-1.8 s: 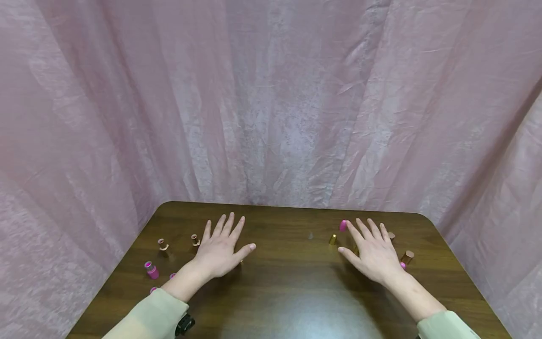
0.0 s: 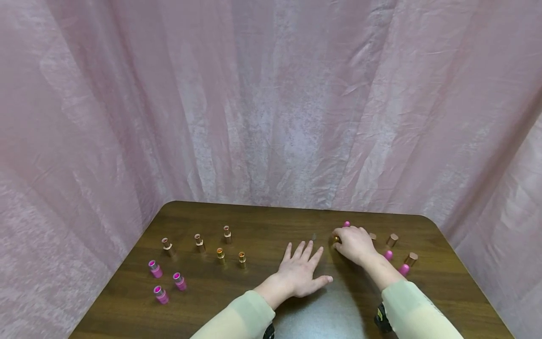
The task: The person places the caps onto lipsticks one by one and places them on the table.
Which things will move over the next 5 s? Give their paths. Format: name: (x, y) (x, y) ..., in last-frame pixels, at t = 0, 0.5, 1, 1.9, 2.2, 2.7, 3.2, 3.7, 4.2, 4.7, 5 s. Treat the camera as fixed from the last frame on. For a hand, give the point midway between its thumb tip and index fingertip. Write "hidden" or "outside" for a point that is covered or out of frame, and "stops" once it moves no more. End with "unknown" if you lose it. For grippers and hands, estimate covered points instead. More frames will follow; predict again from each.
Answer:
gold lipstick cap: (336, 239) (336, 241) (332, 253) (323, 266) (322, 266) (324, 264) (330, 262) (335, 263) (330, 268) (315, 266) (311, 266)
gold lipstick tube: (242, 258) (242, 258) (243, 259) (243, 260) (244, 261) (255, 261) (268, 259) (269, 260) (280, 265) (288, 264) (289, 266)
right hand: (331, 240) (330, 242) (329, 253) (319, 267) (318, 266) (320, 265) (328, 262) (332, 263) (326, 268) (312, 266) (307, 266)

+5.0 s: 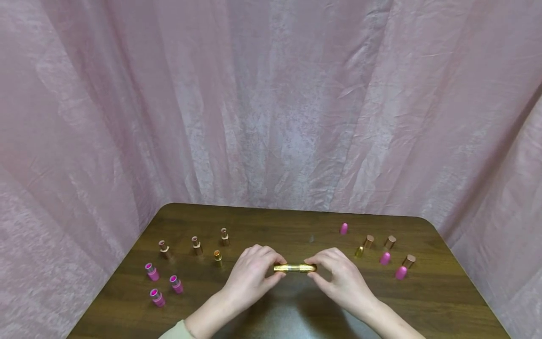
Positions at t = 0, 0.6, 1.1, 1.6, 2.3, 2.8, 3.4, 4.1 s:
gold lipstick cap: (307, 268) (303, 270) (302, 271) (304, 273) (305, 274) (303, 274) (307, 256) (320, 241)
gold lipstick tube: (285, 268) (286, 270) (288, 270) (289, 272) (290, 273) (292, 274) (300, 261) (317, 246)
left hand: (282, 271) (286, 272) (288, 272) (290, 274) (291, 275) (292, 276) (298, 262) (314, 248)
right hand: (304, 268) (299, 271) (300, 272) (301, 273) (301, 274) (300, 272) (318, 271) (330, 280)

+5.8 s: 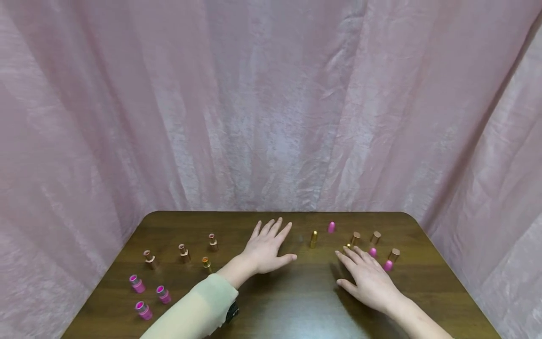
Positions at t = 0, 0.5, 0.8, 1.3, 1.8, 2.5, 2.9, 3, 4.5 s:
gold lipstick cap: (348, 246) (348, 246) (348, 246) (348, 246) (346, 249) (345, 247) (340, 253) (339, 256) (316, 278)
right hand: (334, 265) (336, 257) (337, 257) (340, 246) (343, 250) (343, 248) (338, 254) (336, 256) (312, 278)

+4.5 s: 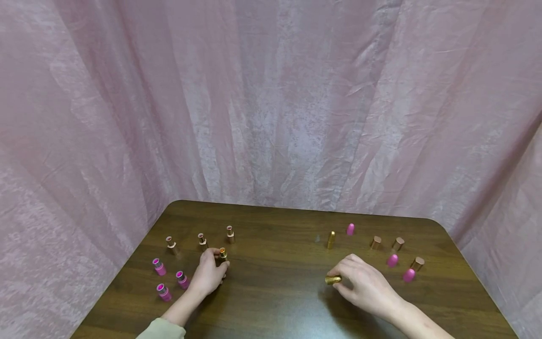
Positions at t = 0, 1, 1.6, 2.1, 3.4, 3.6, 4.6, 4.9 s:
gold lipstick cap: (333, 280) (336, 274) (333, 269) (325, 270) (313, 275) (313, 275) (315, 276) (315, 267)
gold lipstick tube: (223, 254) (243, 254) (271, 264) (286, 267) (297, 273) (297, 273) (303, 276) (308, 266)
left hand: (222, 257) (243, 257) (269, 265) (283, 268) (296, 275) (297, 276) (305, 277) (308, 267)
right hand: (328, 280) (330, 274) (329, 270) (321, 271) (308, 275) (308, 276) (309, 276) (319, 272)

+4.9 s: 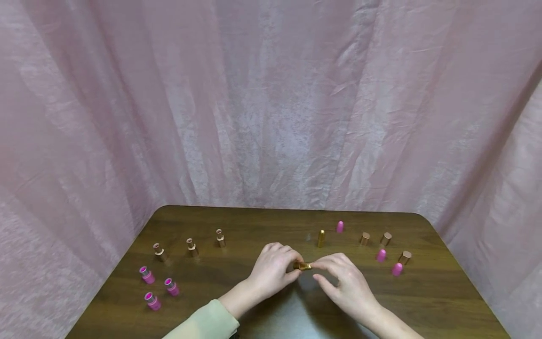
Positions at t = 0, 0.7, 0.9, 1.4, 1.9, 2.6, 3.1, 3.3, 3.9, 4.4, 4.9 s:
gold lipstick cap: (306, 266) (306, 237) stops
gold lipstick tube: (298, 266) (305, 242) stops
left hand: (299, 267) (303, 243) (305, 240) (306, 240) (305, 236) (298, 244) (319, 277) (328, 287) (334, 286) (329, 288) (312, 285)
right hand: (310, 271) (327, 272) (331, 273) (332, 274) (334, 274) (351, 252) (344, 229) (340, 225) (336, 227) (337, 223) (340, 228)

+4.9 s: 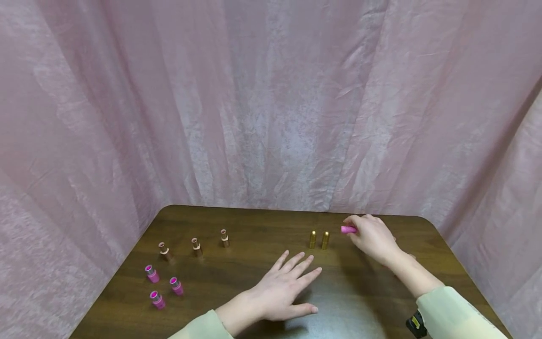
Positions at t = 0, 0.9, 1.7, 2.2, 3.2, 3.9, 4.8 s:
pink lipstick cap: (349, 230) (339, 259) (339, 268) (339, 270) (337, 272) (338, 271) (321, 269)
pink lipstick tube: (158, 299) (158, 299) (158, 299) (158, 300) (169, 285) (232, 268) (276, 265)
left hand: (316, 286) (193, 265) (156, 300) (163, 299) (172, 289) (230, 271) (272, 268)
right hand: (345, 230) (332, 260) (333, 268) (333, 270) (331, 271) (331, 271) (313, 269)

